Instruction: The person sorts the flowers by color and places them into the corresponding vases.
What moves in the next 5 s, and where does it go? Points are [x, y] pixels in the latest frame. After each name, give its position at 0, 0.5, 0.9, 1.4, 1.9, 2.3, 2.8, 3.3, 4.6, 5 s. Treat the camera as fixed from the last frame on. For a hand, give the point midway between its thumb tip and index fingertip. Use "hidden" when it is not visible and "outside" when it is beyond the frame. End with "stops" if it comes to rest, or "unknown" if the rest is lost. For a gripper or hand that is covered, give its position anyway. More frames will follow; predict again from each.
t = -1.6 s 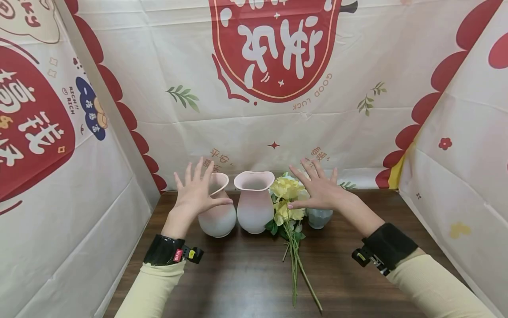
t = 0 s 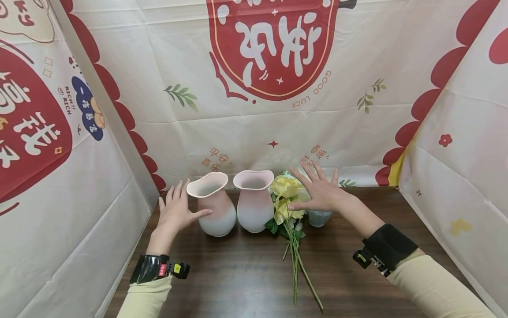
left hand: [207, 195] [218, 196] stops

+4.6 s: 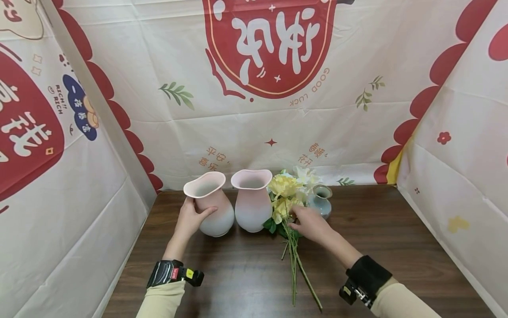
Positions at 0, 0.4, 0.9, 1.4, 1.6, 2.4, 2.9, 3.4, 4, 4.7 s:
yellow artificial flower: [285, 208] [285, 208] [285, 208] [287, 208] [288, 208] [289, 206] [293, 192] [295, 188] [289, 179] [287, 163]
right hand: [297, 221] [296, 226] [297, 232] [299, 236] [299, 236] [301, 235] [301, 232] [299, 222] [297, 211] [296, 197]

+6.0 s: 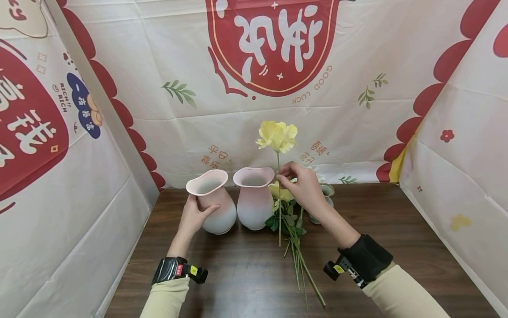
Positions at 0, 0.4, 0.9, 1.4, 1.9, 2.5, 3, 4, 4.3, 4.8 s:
yellow artificial flower: [278, 138] [277, 134] [277, 129] [277, 123] [271, 113] [261, 108] [252, 108] [230, 121] [224, 125] [215, 132]
right hand: [286, 175] [284, 172] [281, 167] [278, 159] [268, 150] [254, 142] [244, 138] [233, 146] [229, 149] [223, 154]

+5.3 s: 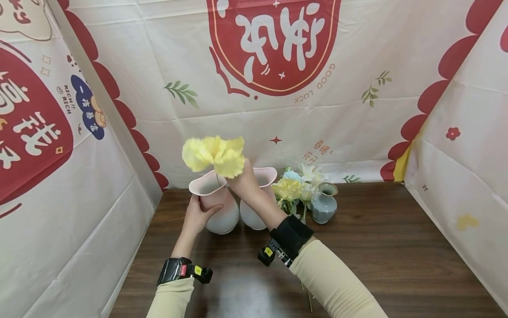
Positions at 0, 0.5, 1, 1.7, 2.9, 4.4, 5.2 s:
yellow artificial flower: [214, 156] [200, 180] stops
right hand: [230, 166] [240, 167] [264, 163] [303, 197] [305, 223] [306, 225] [307, 218]

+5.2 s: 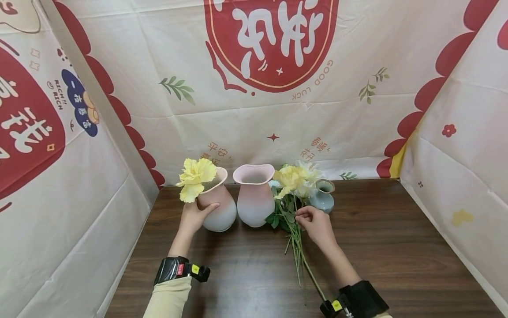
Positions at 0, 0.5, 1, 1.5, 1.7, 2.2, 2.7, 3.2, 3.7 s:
yellow artificial flower: [291, 179] [296, 172] [300, 167] [303, 165] [301, 163] [296, 154] [289, 141] [287, 131] [285, 121]
right hand: [305, 216] [305, 209] [307, 206] [305, 203] [302, 201] [297, 193] [289, 183] [281, 165] [278, 158]

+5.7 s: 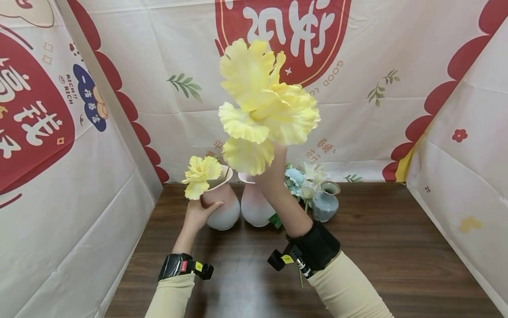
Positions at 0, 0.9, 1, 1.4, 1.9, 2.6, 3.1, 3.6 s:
yellow artificial flower: [263, 107] [243, 107] [242, 108] [237, 112] [217, 135] [188, 189] stops
right hand: [259, 152] [244, 138] [244, 137] [247, 140] [239, 155] [244, 162] [259, 160] [275, 160]

